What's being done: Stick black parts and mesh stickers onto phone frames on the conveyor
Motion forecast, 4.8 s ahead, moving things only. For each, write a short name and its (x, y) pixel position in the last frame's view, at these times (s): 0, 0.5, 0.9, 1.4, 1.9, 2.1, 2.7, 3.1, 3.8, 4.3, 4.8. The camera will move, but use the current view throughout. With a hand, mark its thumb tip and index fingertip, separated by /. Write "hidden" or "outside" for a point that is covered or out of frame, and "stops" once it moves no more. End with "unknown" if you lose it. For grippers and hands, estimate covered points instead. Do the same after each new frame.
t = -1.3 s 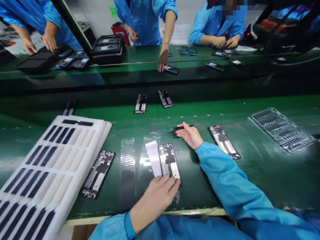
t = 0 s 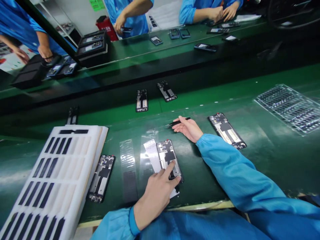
black tweezers: (178, 122) (169, 128) (158, 142) (160, 144) (158, 144) (160, 147) (160, 147) (159, 146) (159, 142) (171, 138) (171, 139)
bunch of flat black parts: (173, 177) (161, 170) (153, 165) (154, 166) stops
left hand: (165, 187)/(178, 178) (150, 177)/(158, 158) (142, 166)/(150, 152) (144, 168)/(150, 153) (144, 167)/(151, 154) (145, 168)/(150, 154) (147, 169)/(151, 154) (148, 169)/(152, 155) (149, 170)/(152, 155) (146, 169)/(152, 156) (145, 168)/(151, 155)
right hand: (177, 114)/(174, 122) (167, 123)/(166, 129) (156, 142)/(156, 145) (157, 145)/(153, 148) (155, 145)/(152, 149) (157, 147)/(152, 149) (158, 148)/(151, 149) (158, 147)/(149, 148) (157, 145)/(149, 146) (169, 137)/(164, 136) (169, 140)/(163, 139)

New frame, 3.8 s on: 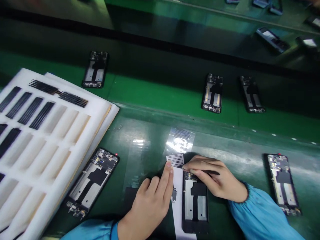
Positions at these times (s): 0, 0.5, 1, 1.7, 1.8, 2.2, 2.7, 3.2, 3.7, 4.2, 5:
black tweezers: (202, 171) (218, 168) (216, 169) (207, 189) (209, 189) (218, 197) (230, 207) (245, 219) (199, 197) (159, 195) outside
bunch of flat black parts: (174, 194) (173, 194) (172, 193) (156, 206) (156, 207) (146, 213) (130, 223) (141, 199) (126, 196) (125, 214) outside
black and silver phone frame: (195, 202) (195, 202) (195, 202) (196, 199) (198, 202) (236, 188) outside stops
black and silver phone frame: (252, 94) (252, 94) (252, 94) (252, 94) (252, 94) (252, 94) outside (225, 217) stops
left hand: (161, 189)/(171, 172) (157, 187)/(171, 172) (156, 185)/(170, 171) (160, 206)/(165, 191) (160, 206)/(165, 191) unknown
right hand: (195, 172)/(183, 168) (214, 164)/(203, 157) (211, 167)/(202, 163) (207, 194)/(207, 200) (209, 190)/(209, 196) unknown

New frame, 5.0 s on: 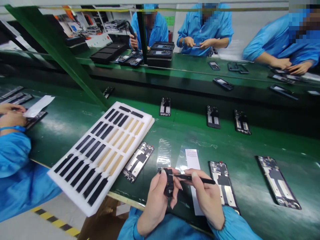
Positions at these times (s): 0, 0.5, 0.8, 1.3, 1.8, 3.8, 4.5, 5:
black tweezers: (194, 179) (194, 179) (214, 180) (211, 140) (210, 139) (317, 123) (268, 147) (231, 164)
bunch of flat black parts: (169, 182) (169, 182) (166, 176) hidden hidden (183, 151) (174, 156) (183, 168)
black and silver phone frame: (213, 116) (213, 116) (213, 116) (213, 116) (213, 116) (213, 116) (247, 155) (235, 165)
left hand: (164, 170)/(176, 172) (170, 172)/(178, 174) (168, 168)/(171, 164) (181, 148)/(192, 142) (182, 147)/(191, 142) (190, 150)/(191, 150) (181, 155)/(180, 152) (174, 171)/(184, 163)
right hand: (191, 173)/(183, 172) (192, 173)/(183, 172) (210, 168)/(201, 167) (208, 134)/(202, 139) (208, 135)/(202, 140) (295, 119)/(286, 120) (236, 155)/(247, 143) (245, 151)/(224, 160)

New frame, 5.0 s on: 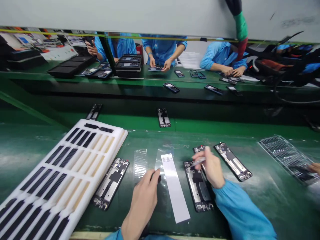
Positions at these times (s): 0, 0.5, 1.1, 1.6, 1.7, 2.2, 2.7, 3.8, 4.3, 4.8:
black tweezers: (198, 163) (180, 162) (179, 157) (169, 148) (171, 148) (201, 157) (202, 160) hidden hidden hidden
bunch of flat black parts: (159, 178) hidden hidden (168, 176) (168, 175) (161, 169) (182, 185) (205, 218) (207, 217) hidden
left hand: (150, 184)/(160, 172) (152, 181)/(164, 166) (153, 180)/(165, 166) (156, 180)/(165, 166) (156, 180)/(165, 166) (163, 173)/(163, 164) (179, 188)/(186, 176) (201, 211)/(208, 202) (200, 211)/(209, 202) (195, 205)/(206, 197)
right hand: (205, 148)/(194, 160) (178, 162)/(173, 162) (175, 158)/(171, 160) (165, 150)/(165, 156) (166, 148)/(166, 154) (199, 156)/(194, 160) (198, 159)/(194, 162) (223, 229)/(208, 199) (220, 233)/(208, 205) (221, 233)/(209, 206)

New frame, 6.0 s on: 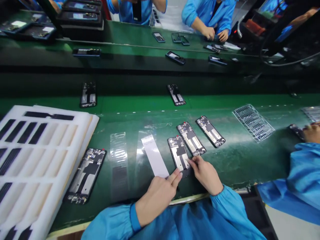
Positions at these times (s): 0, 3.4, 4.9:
bunch of flat black parts: hidden (90, 217) (110, 196)
black and silver phone frame: (179, 155) (164, 100) (179, 98)
left hand: (167, 186)/(179, 174) (94, 211)/(93, 199) (113, 186)/(120, 178)
right hand: (190, 161)/(192, 163) (155, 105)/(159, 109) (133, 165)/(128, 167)

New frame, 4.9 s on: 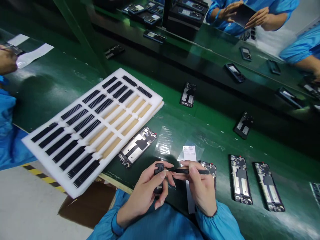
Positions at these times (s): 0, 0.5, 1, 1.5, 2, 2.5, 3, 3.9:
black tweezers: (189, 171) (189, 172) (220, 168) (205, 156) (217, 146) (218, 142) (218, 142) (220, 149)
bunch of flat black parts: (159, 178) (161, 182) (155, 171) (173, 153) hidden hidden hidden (197, 150)
small clear film with blue stickers: hidden hidden hidden (191, 142) (191, 142) (191, 142) (193, 143) (199, 140)
left hand: (165, 172)/(171, 168) (169, 174)/(173, 170) (159, 163)/(165, 158) (172, 163)/(184, 154) (173, 157)/(188, 149) (184, 142)/(197, 136) (186, 141)/(197, 136) (209, 146)/(209, 148)
right hand: (189, 166)/(179, 163) (189, 167)/(178, 165) (217, 160)/(206, 161) (207, 153)/(199, 154) (222, 142)/(212, 144) (223, 138)/(212, 140) (221, 137)/(211, 138) (223, 145)/(212, 140)

